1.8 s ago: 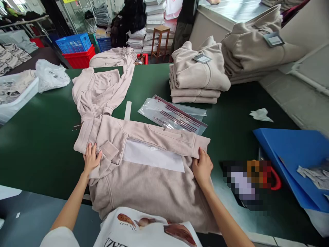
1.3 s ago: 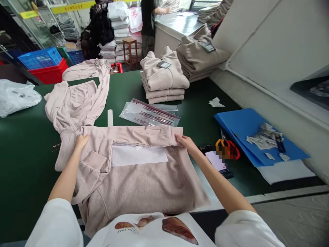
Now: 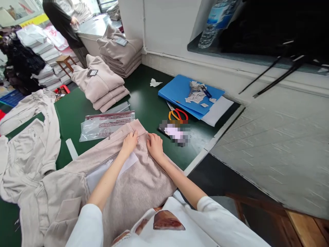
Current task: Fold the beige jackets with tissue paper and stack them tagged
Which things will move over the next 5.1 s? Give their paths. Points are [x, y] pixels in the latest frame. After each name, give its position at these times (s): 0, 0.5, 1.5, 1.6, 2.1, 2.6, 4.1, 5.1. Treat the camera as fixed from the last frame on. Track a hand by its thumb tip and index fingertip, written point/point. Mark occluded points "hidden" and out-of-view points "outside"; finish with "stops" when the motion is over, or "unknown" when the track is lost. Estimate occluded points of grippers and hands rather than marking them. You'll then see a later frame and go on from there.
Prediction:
beige zip jacket: [105, 187] [108, 189] [114, 192] [116, 190] [118, 192] [116, 188] [118, 181] [107, 192]
left hand: [137, 137]/[137, 131] [108, 191]/[109, 184] [143, 195]/[136, 182] [148, 196]/[138, 180] [70, 228]/[57, 227] [41, 208]/[41, 206] [43, 194]/[44, 194] [40, 198]/[44, 194]
right hand: [149, 140]/[147, 135] [139, 159]/[135, 152] [134, 148]/[130, 144] [136, 150]/[130, 144] [122, 172]/[121, 169] [87, 161]/[87, 156] [120, 138]/[120, 135] outside

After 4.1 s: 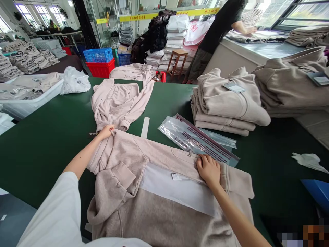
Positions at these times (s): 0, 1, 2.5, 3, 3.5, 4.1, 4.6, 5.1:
beige zip jacket: [167, 192] [168, 199] [171, 206] [173, 208] [169, 204] [170, 212] [173, 218] [175, 231]
left hand: [113, 132]/[113, 132] [112, 133]/[116, 133] [123, 142]/[120, 142] [119, 147]/[116, 148] unknown
right hand: [199, 159]/[198, 156] [119, 200]/[119, 196] [215, 176]/[215, 169] [215, 176]/[214, 169] [215, 177]/[214, 169] [213, 177]/[213, 170] [167, 214]/[159, 202] [125, 246]/[118, 245]

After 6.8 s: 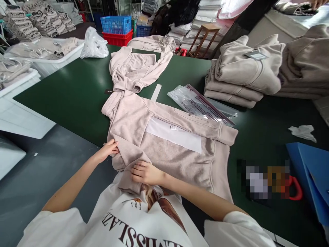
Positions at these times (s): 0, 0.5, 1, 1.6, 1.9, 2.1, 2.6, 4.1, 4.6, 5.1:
beige zip jacket: [167, 148] [166, 139] [161, 138] [170, 139] [167, 146] [169, 146] [168, 146] [167, 142] [163, 143] [168, 124]
left hand: [121, 142]/[120, 143] [128, 88]/[130, 92] [135, 92]/[132, 93] [102, 153]/[103, 155] [112, 160]/[117, 159] [116, 162]/[120, 159] unknown
right hand: [136, 174]/[131, 175] [242, 121]/[241, 119] [232, 138]/[238, 144] [138, 157]/[134, 158] [132, 154]/[128, 155] [132, 154]/[129, 155] [133, 153]/[130, 155] [145, 145]/[134, 148] [214, 199]/[205, 189] [233, 144]/[236, 140]

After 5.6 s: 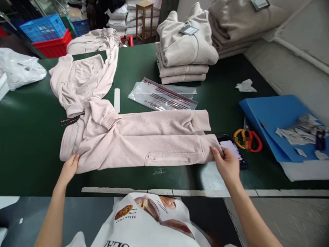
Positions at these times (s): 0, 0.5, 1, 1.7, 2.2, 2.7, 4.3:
beige zip jacket: [139, 141] [125, 146] [129, 145] [140, 150] [132, 150] [133, 150] [133, 153]
left hand: [81, 155]/[82, 158] [88, 167]/[87, 163] [77, 155]/[76, 154] [78, 172]/[82, 169] [92, 160]/[96, 152] [101, 154]/[100, 151] [78, 179]/[75, 177]
right hand: [210, 147]/[212, 152] [203, 151]/[204, 158] [210, 151]/[211, 154] [99, 137]/[97, 137] [104, 144]/[102, 144] [45, 208]/[45, 213] unknown

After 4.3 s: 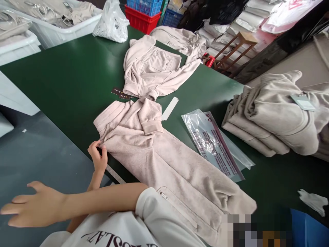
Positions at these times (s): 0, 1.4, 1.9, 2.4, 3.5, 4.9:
beige zip jacket: [164, 165] [165, 170] [154, 164] [156, 166] [166, 164] [169, 169]
left hand: [104, 146]/[101, 141] [102, 146]/[107, 138] [101, 136]/[107, 138] [102, 145]/[102, 144] [103, 143]/[102, 146] [107, 149]/[100, 139]

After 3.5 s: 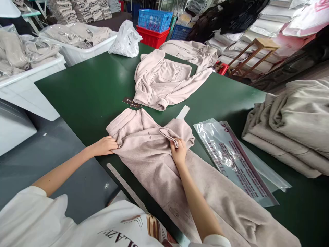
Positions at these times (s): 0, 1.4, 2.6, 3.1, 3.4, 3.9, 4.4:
beige zip jacket: [177, 175] [182, 180] [181, 180] [184, 182] [174, 180] [173, 168] [171, 165]
left hand: [114, 149]/[112, 152] [117, 154]/[112, 145] [109, 141]/[106, 145] [144, 154]/[148, 159] [139, 145]/[143, 148] [126, 135]/[132, 138] [120, 143]/[123, 139]

